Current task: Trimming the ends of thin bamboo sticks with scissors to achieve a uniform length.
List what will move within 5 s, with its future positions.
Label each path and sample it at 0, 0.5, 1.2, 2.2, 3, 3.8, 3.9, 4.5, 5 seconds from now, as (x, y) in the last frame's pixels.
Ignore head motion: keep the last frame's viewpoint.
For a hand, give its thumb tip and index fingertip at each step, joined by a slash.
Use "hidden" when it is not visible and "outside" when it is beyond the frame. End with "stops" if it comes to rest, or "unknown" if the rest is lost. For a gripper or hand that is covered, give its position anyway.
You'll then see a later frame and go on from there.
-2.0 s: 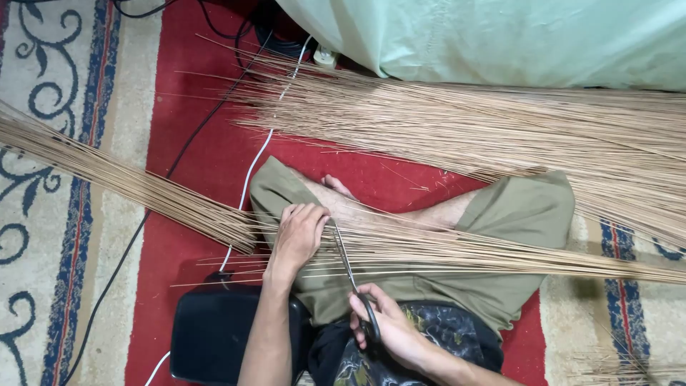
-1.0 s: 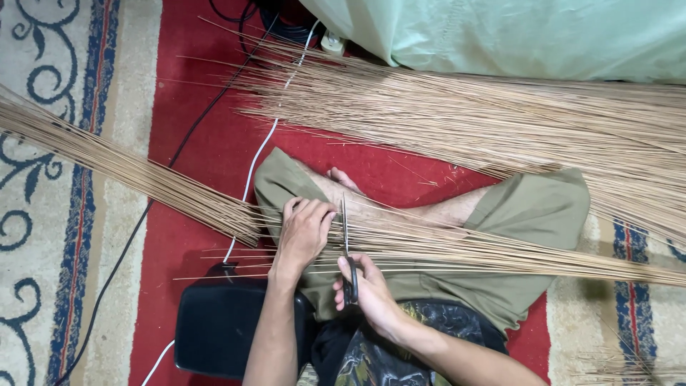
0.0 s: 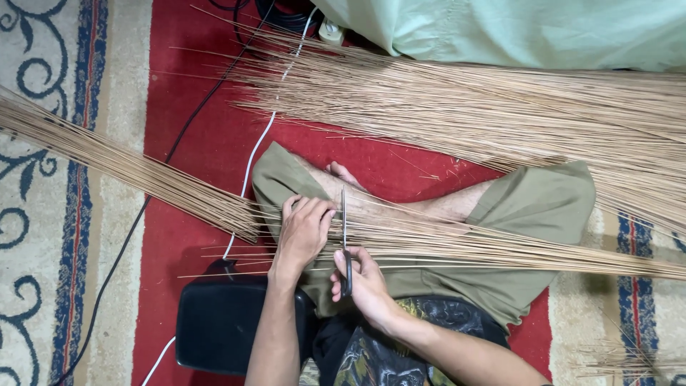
black-handled scissors: (345, 249) (346, 252) (346, 252) (406, 231) (490, 179) (495, 177) (490, 180) (371, 262) (356, 281)
left hand: (331, 212)/(334, 210) (332, 213)/(335, 210) (336, 216)/(337, 210) (353, 197)/(366, 184) (411, 187)/(415, 187) (377, 194)/(379, 184) (364, 195)/(366, 185) (331, 220)/(333, 208) (332, 222)/(330, 210)
right hand: (338, 255)/(338, 252) (336, 259)/(338, 255) (334, 267)/(339, 260) (385, 252)/(397, 229) (466, 190)/(482, 179) (473, 180)/(489, 173) (464, 188)/(480, 177) (359, 283)/(361, 264) (347, 298)/(348, 285)

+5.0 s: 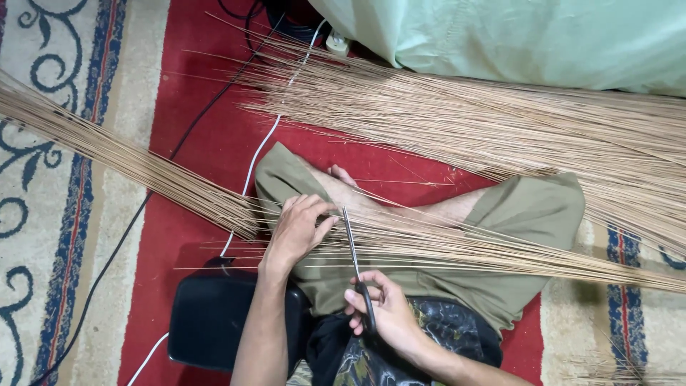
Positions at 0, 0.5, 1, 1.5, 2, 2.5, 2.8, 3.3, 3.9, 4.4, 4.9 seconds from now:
black-handled scissors: (358, 279) (355, 283) (357, 285) (357, 282) (355, 279) (354, 274) (350, 278) (351, 283) (351, 267) (348, 255) (348, 252)
right hand: (349, 294)/(350, 283) (348, 302)/(347, 292) (349, 302)/(349, 294) (351, 299)/(349, 292) (349, 297)/(346, 289) (346, 288)/(344, 282) (342, 293)/(341, 288) (342, 299)/(344, 292) (343, 277)/(343, 273) (339, 262)/(340, 261) (338, 260)/(339, 258)

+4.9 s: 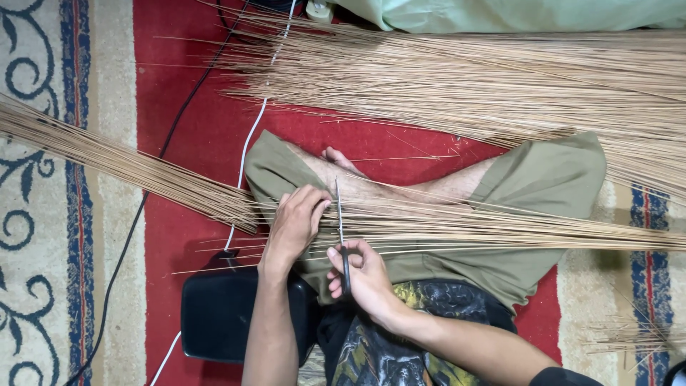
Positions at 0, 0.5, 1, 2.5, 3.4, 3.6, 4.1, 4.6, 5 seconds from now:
black-handled scissors: (342, 242) (342, 243) (343, 251) (467, 156) (457, 173) (419, 205) (360, 263) (347, 264) (340, 255)
left hand: (327, 204)/(328, 199) (327, 204)/(329, 201) (324, 202)/(324, 197) (399, 173)/(408, 169) (324, 192)/(328, 182) (325, 202)/(327, 188) (322, 195)/(322, 191) (321, 196)/(321, 193) (322, 200)/(323, 198)
right hand: (331, 252)/(334, 249) (330, 257)/(335, 252) (328, 266)/(337, 258) (458, 182)/(470, 156) (435, 197)/(455, 169) (402, 232)/(417, 201) (355, 277)/(353, 267) (344, 271)/(338, 273) (336, 262)/(331, 262)

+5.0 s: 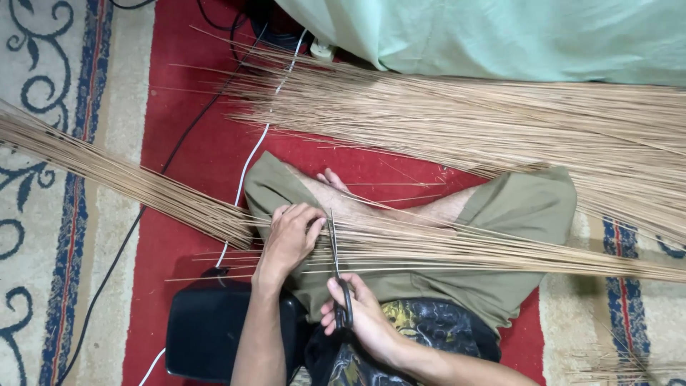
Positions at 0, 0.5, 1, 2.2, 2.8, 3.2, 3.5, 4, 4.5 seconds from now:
black-handled scissors: (338, 274) (332, 261) (333, 258) (331, 255) (333, 254) (334, 254) (333, 256) (334, 267) (410, 211)
left hand: (323, 221)/(323, 219) (322, 223)/(322, 221) (321, 224)/(321, 221) (321, 226)/(321, 224) (322, 226)/(322, 223) (323, 225)/(322, 223) (322, 224)/(322, 223) (313, 217)/(314, 209) (374, 226)/(381, 222)
right hand: (334, 281)/(328, 282) (326, 266)/(326, 268) (323, 263)/(325, 263) (321, 262)/(324, 261) (323, 261)/(325, 260) (323, 261)/(325, 260) (321, 266)/(326, 262) (322, 281)/(332, 268) (385, 229)/(406, 208)

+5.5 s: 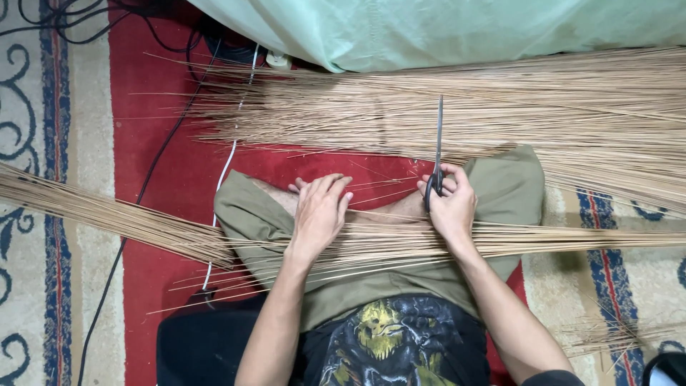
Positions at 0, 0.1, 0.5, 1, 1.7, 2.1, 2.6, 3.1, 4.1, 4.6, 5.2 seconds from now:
black-handled scissors: (437, 166) (436, 165) (401, 196) (357, 248) (316, 289) (311, 283) (301, 268) (298, 260) (302, 255) stops
bundle of thin bamboo sticks: (427, 242) (427, 242) (421, 238) (416, 234) (410, 231) (409, 230) (409, 230) (412, 231) stops
left hand: (350, 194)/(352, 179) (332, 197)/(335, 182) (290, 228)/(293, 220) (289, 239)/(291, 234) (282, 226)/(283, 223) (282, 225)/(281, 221) (282, 223)/(283, 220) (282, 224)/(282, 221) (289, 222)/(289, 221) stops
right hand: (421, 184)/(440, 167) (417, 187)/(438, 169) (382, 220)/(399, 193) (339, 275)/(352, 245) (310, 302)/(313, 298) (305, 290)/(306, 291) (292, 276)/(298, 275) (288, 269)/(295, 267) (291, 258)/(298, 261) stops

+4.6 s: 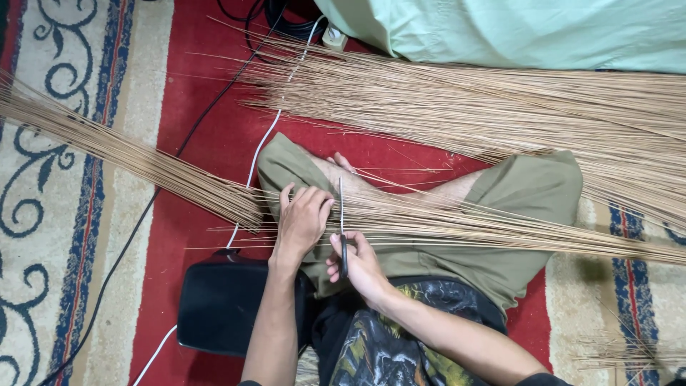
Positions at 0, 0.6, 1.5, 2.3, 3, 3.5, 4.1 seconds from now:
black-handled scissors: (342, 232) (342, 232) (343, 234) (345, 236) (350, 260) stops
left hand: (333, 200)/(331, 200) (334, 201)/(331, 201) (332, 201)/(331, 201) (330, 204)/(330, 197) (326, 206)/(327, 201) (327, 202)/(319, 194) (315, 206)/(314, 203)
right hand: (333, 234)/(336, 240) (333, 233)/(335, 240) (333, 237)/(335, 241) (333, 241)/(337, 244) (344, 268)/(342, 268) stops

